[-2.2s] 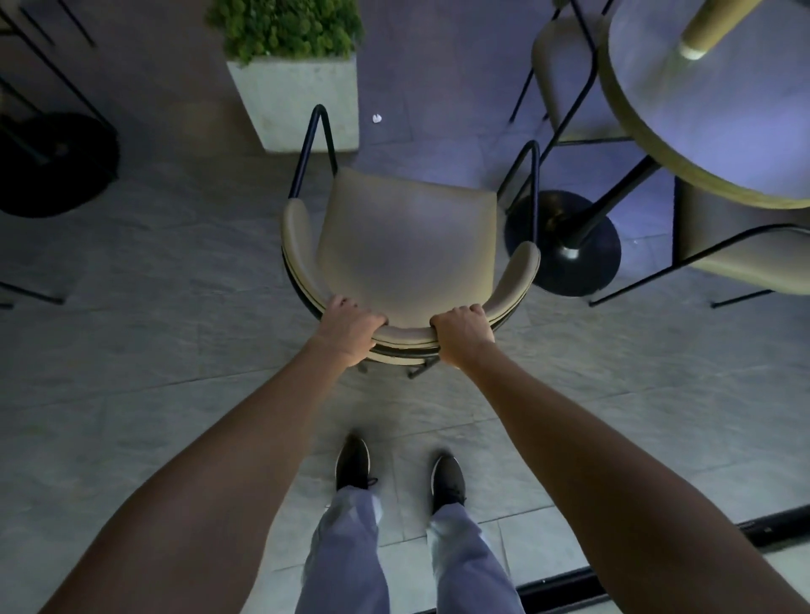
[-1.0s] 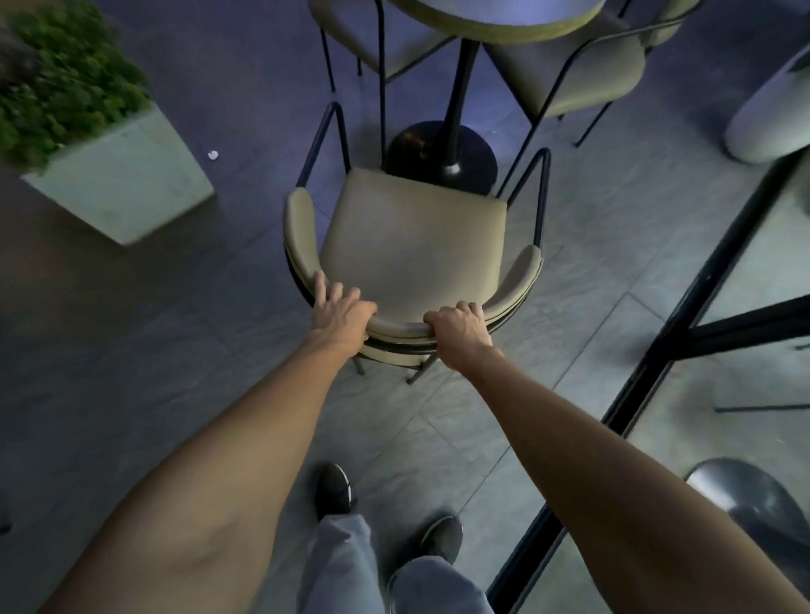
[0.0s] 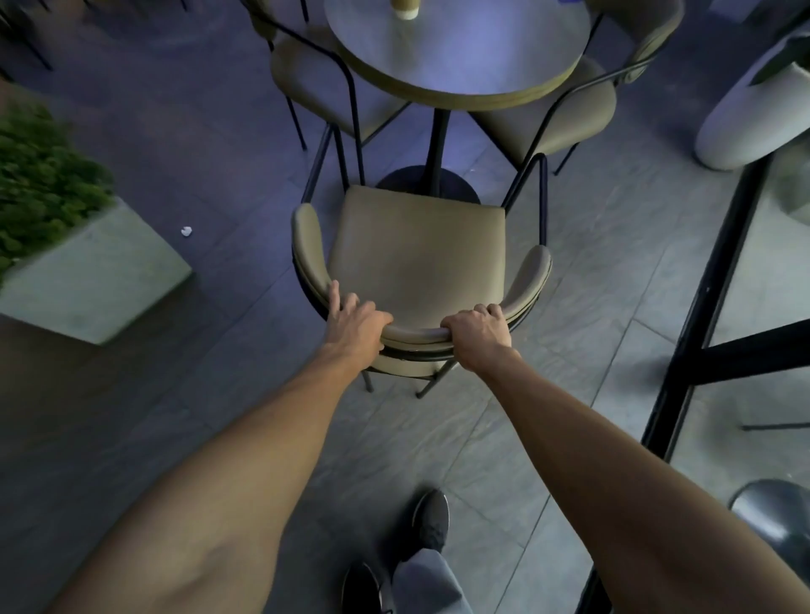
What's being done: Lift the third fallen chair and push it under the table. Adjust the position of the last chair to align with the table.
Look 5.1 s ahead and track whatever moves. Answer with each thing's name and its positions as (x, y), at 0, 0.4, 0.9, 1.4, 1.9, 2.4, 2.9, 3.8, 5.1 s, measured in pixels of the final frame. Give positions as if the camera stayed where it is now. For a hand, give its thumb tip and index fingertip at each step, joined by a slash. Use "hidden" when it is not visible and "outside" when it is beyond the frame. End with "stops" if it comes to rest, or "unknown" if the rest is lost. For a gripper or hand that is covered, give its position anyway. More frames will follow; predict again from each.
beige padded chair with black frame: (420, 268) (421, 240) (424, 231) (423, 225) (431, 218) (435, 215) (436, 216) (435, 217) (444, 244)
left hand: (382, 340)/(389, 323) (383, 294)/(390, 281) (385, 279)/(391, 268) (386, 272)/(393, 258) (411, 261)/(413, 247) (418, 259)/(418, 243) (421, 258)/(418, 245) (424, 262)/(421, 247) (489, 130)/(470, 115)
right hand: (461, 331)/(446, 331) (458, 290)/(444, 292) (461, 277)/(445, 278) (459, 270)/(446, 271) (481, 255)/(464, 258) (484, 249)/(468, 252) (484, 249)/(471, 252) (487, 254)/(474, 253) (502, 162)/(514, 140)

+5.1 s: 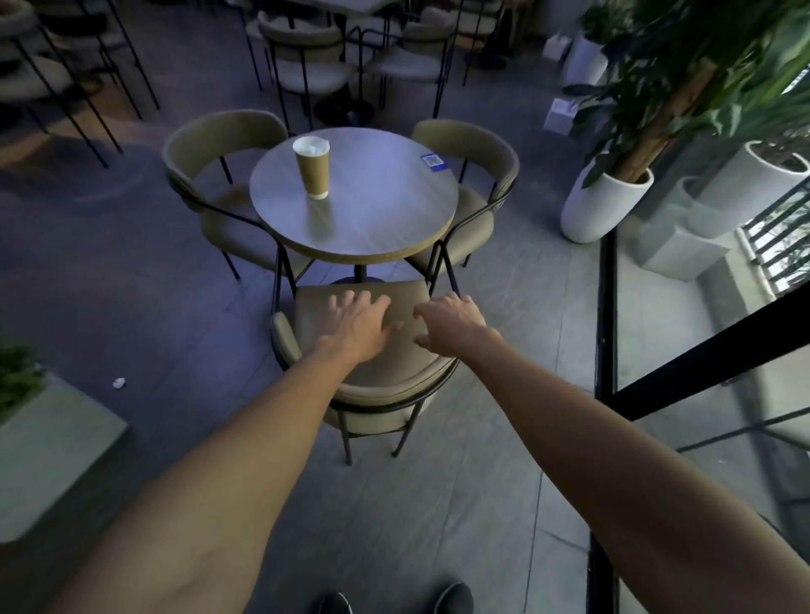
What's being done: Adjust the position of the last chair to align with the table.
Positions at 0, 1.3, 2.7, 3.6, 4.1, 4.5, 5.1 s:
beige padded chair with black frame: (468, 203) (468, 203) (444, 199) stops
left hand: (398, 319)/(383, 303) (553, 135)/(540, 135) (507, 136)/(498, 159) (506, 150)/(502, 156) (509, 150)/(502, 155) (510, 150)/(501, 154) (511, 128)/(505, 142)
right hand: (413, 336)/(419, 314) (577, 135)/(569, 127) (502, 136)/(493, 143) (494, 143)/(488, 149) (497, 143)/(491, 149) (499, 142)/(491, 148) (509, 130)/(496, 135)

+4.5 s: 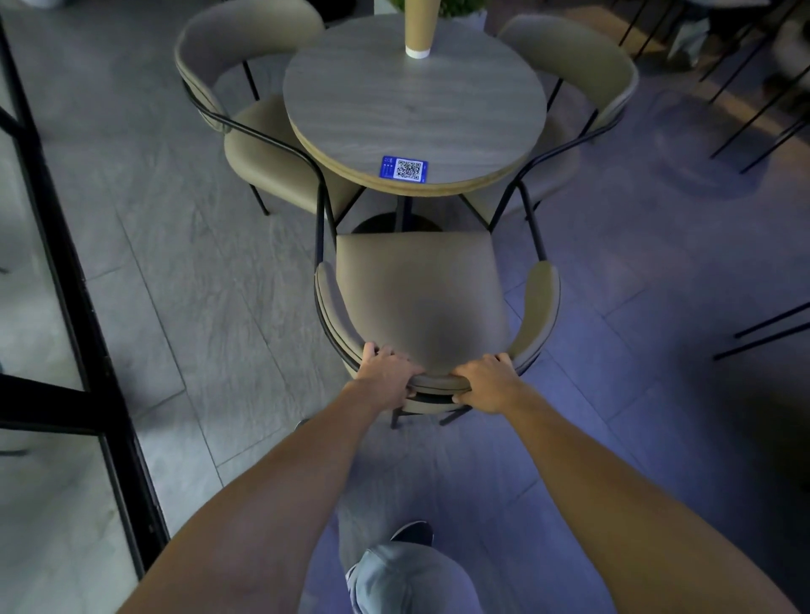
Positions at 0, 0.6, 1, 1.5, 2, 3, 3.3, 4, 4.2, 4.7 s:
beige padded chair with black frame: (559, 116) (559, 116) (559, 116) (559, 116) (559, 116) (559, 116) (559, 116) (555, 93) (556, 92) (566, 82)
left hand: (411, 385)/(420, 375) (434, 375)/(415, 349) (452, 305)/(432, 282) (620, 243)/(586, 231) (703, 153)/(669, 143) (694, 39)/(662, 46) (657, 46)/(629, 57) (629, 60)/(616, 71) (627, 66)/(613, 73) (626, 66)/(612, 74)
right hand: (453, 395)/(456, 382) (440, 381)/(450, 360) (455, 315)/(465, 293) (631, 257)/(623, 239) (720, 167)/(703, 138) (701, 25)/(678, 22) (656, 31)/(633, 33) (615, 43)/(602, 55) (610, 49)/(595, 57) (604, 48)/(596, 56)

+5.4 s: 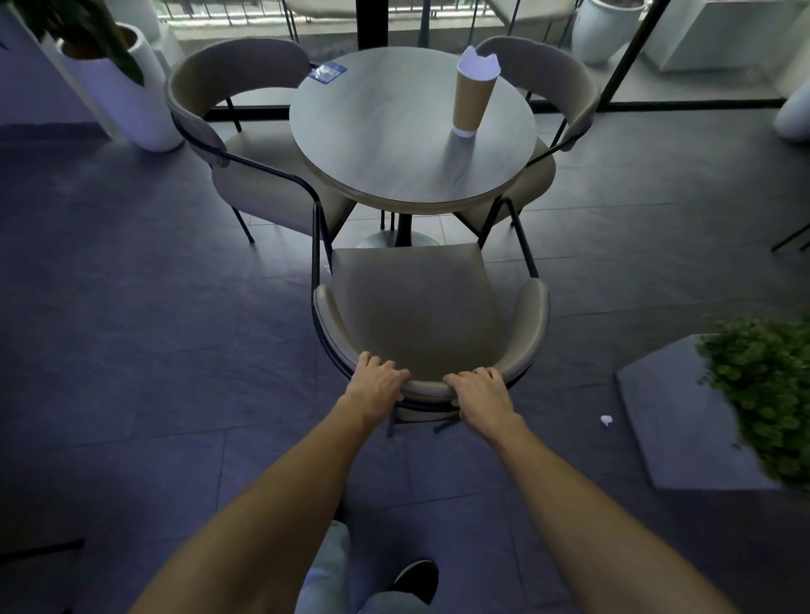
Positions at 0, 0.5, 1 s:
beige padded chair with black frame: (424, 319) (425, 317) (436, 340)
left hand: (400, 388)/(403, 374) (407, 390)/(408, 377) (423, 224)/(414, 262)
right hand: (459, 391)/(450, 382) (467, 393)/(460, 388) (449, 256)/(462, 286)

